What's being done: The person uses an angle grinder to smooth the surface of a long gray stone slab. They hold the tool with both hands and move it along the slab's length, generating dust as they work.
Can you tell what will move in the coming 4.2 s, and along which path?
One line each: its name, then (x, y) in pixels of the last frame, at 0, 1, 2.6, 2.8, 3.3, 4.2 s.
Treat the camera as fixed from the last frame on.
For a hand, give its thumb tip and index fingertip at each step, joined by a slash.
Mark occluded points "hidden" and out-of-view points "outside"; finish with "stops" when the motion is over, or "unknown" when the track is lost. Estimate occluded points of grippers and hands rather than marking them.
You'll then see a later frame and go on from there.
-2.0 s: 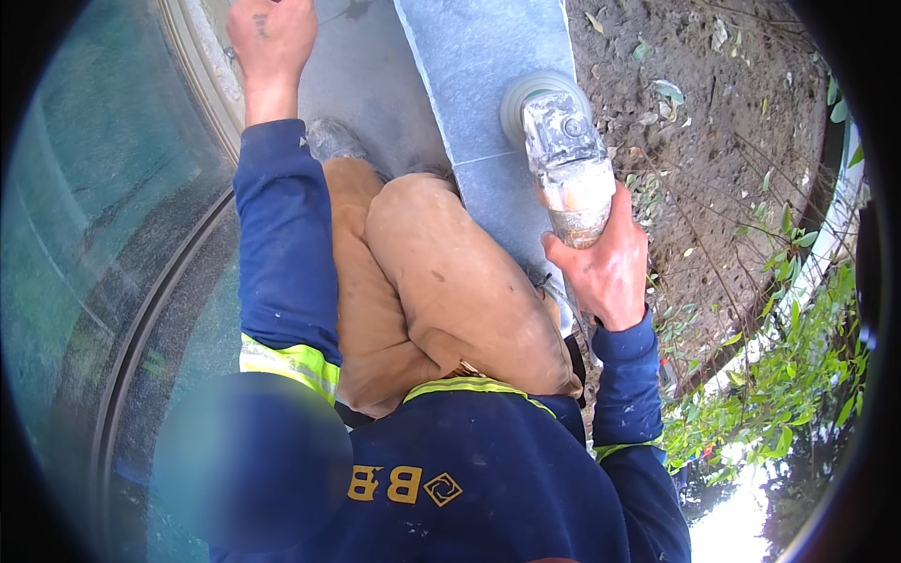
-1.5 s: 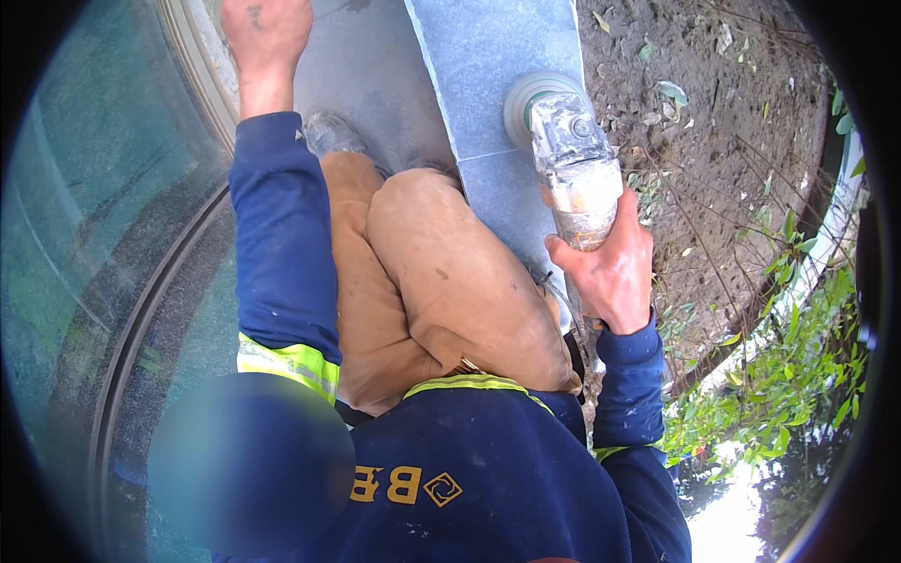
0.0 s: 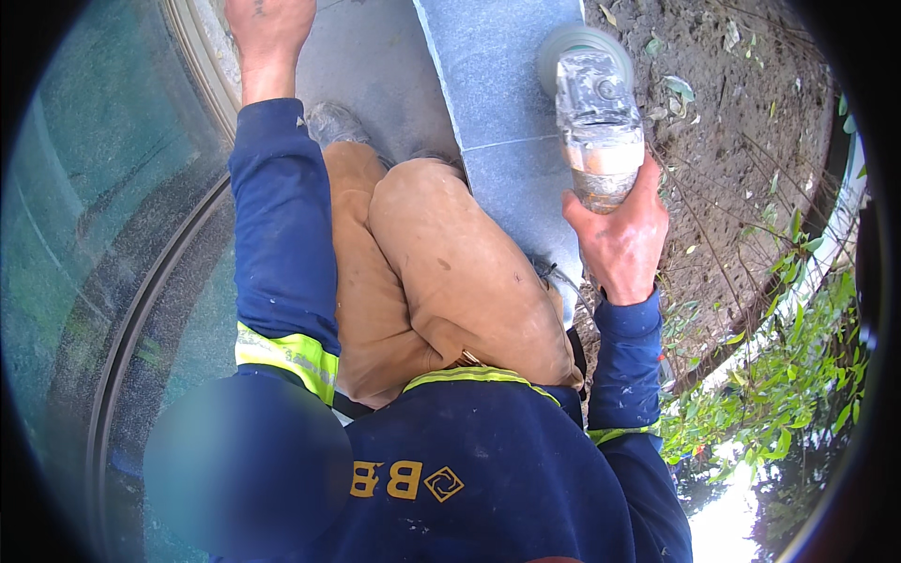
dusty orange angle grinder: (601, 148) (594, 143) (591, 98) (627, 130) (564, 118) (559, 149)
left hand: outside outside outside outside (602, 174)/(617, 152) outside
right hand: (573, 192)/(632, 145) (571, 185)/(626, 139) (565, 149)/(624, 117) (586, 185)/(640, 151) (536, 194)/(589, 151) (551, 208)/(597, 155)

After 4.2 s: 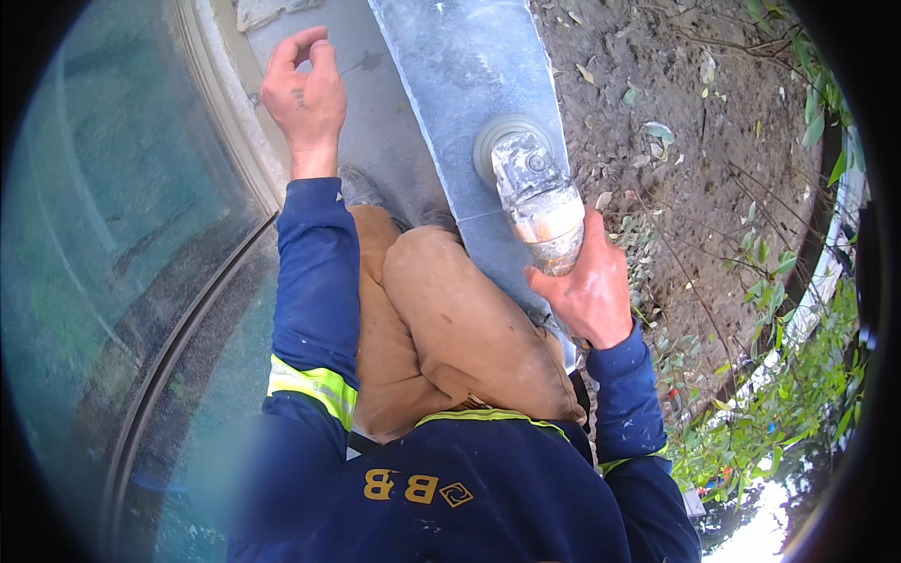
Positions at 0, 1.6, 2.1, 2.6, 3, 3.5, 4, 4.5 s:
dusty orange angle grinder: (542, 211) (538, 208) (542, 187) (544, 194) (539, 181) (535, 190) (525, 183) (520, 178)
right hand: (536, 265)/(576, 213) (530, 263)/(569, 209) (531, 249)/(570, 197) (531, 247)/(571, 194) (528, 241)/(568, 189) (527, 243)/(568, 191) (523, 242)/(561, 185) (514, 237)/(550, 187)

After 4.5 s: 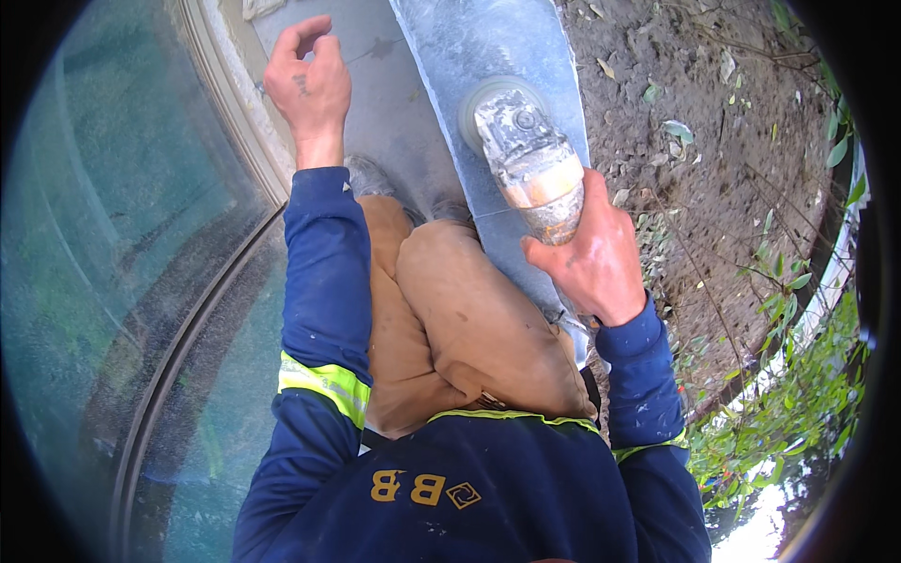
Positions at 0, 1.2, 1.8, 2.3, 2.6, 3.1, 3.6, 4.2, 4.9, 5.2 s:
dusty orange angle grinder: (541, 176) (548, 178) (549, 176) (554, 172) (556, 168) (564, 173) (567, 175) (572, 195) (580, 179) (577, 181)
left hand: (319, 39)/(323, 22) (316, 37)/(320, 22) (319, 38)/(324, 22) (319, 36)/(323, 21) (319, 36)/(322, 21) (323, 42)/(326, 23) (320, 37)/(325, 22) (323, 40)/(327, 22) (608, 241)/(629, 221) (609, 238)/(628, 216)
right hand: (534, 236)/(571, 186) (540, 236)/(577, 179) (540, 237)/(580, 176) (541, 234)/(582, 177) (543, 232)/(584, 177) (554, 236)/(595, 181) (555, 232)/(596, 179) (563, 247)/(603, 200) (582, 236)/(604, 197) (582, 240)/(607, 198)

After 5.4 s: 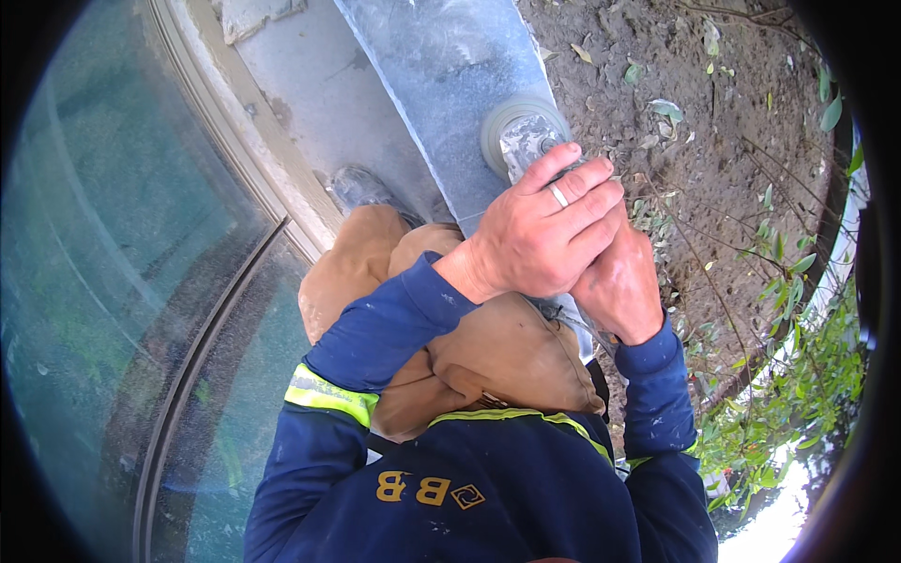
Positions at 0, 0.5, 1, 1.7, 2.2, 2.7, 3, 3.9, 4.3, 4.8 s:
dusty orange angle grinder: (553, 177) (585, 184) (591, 175) (593, 141) (593, 157) (628, 144) (671, 175) (720, 365) outside hidden
left hand: (593, 232)/(613, 210) (327, 58)/(337, 34) (305, 50)/(305, 30) (302, 54)/(306, 32) (300, 56)/(305, 32) (295, 57)/(297, 34) (270, 72)/(268, 52) (473, 541)/(476, 355) outside/(356, 540) unknown
right hand: (569, 237)/(592, 190) (571, 245)/(610, 185) (576, 233)/(619, 172) (577, 200)/(622, 143) (579, 214)/(623, 157) (602, 198)/(650, 158) (631, 219)/(675, 179) outside/(736, 329) unknown

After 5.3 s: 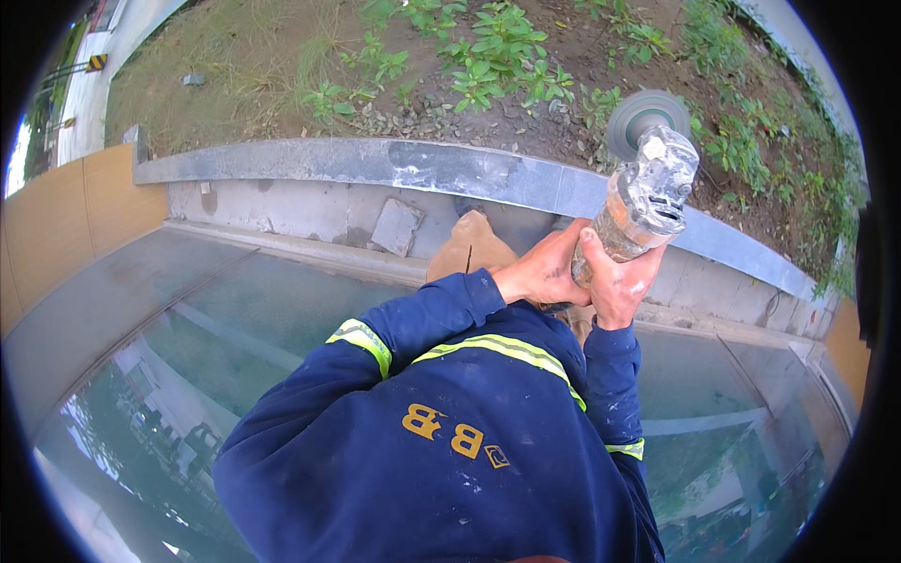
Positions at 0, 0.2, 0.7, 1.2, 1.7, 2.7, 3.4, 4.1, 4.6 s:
dusty orange angle grinder: (641, 214) (682, 255) (648, 297) (520, 290) (498, 323) (514, 374) (493, 253) (487, 222) (509, 213)
left hand: (589, 298)/(601, 221) (606, 326)/(643, 242) (570, 354)/(606, 301) (462, 317)/(472, 293) (458, 286)/(476, 290) (415, 252)/(435, 257) (453, 235)/(461, 232) (480, 231)/(487, 234) (508, 228)/(511, 219)
right hand: (587, 230)/(645, 205) (625, 263)/(686, 246) (599, 302)/(646, 296) (483, 284)/(519, 292) (457, 318)/(499, 319) (475, 367)/(511, 371) (468, 249)/(490, 258) (439, 232)/(480, 242) (468, 225)/(502, 236)

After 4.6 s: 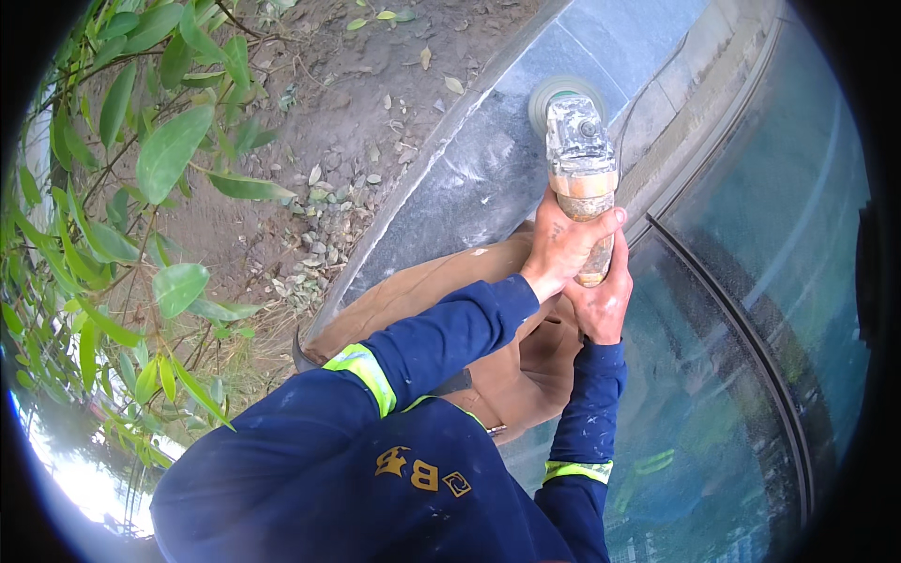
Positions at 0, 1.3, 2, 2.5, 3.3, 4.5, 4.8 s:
dusty orange angle grinder: (583, 183) (567, 172) (575, 161) (579, 167) (571, 152) (560, 147) (557, 145)
left hand: (618, 218)/(595, 185) (606, 206)/(590, 182) (614, 198)/(586, 164) (612, 211)/(590, 180) (438, 165)/(421, 156) stops
right hand: (556, 267)/(611, 220) (552, 261)/(600, 211) (563, 253)/(607, 201) (569, 257)/(609, 206) (563, 250)/(603, 193) (555, 246)/(598, 186) (555, 244)/(597, 184)

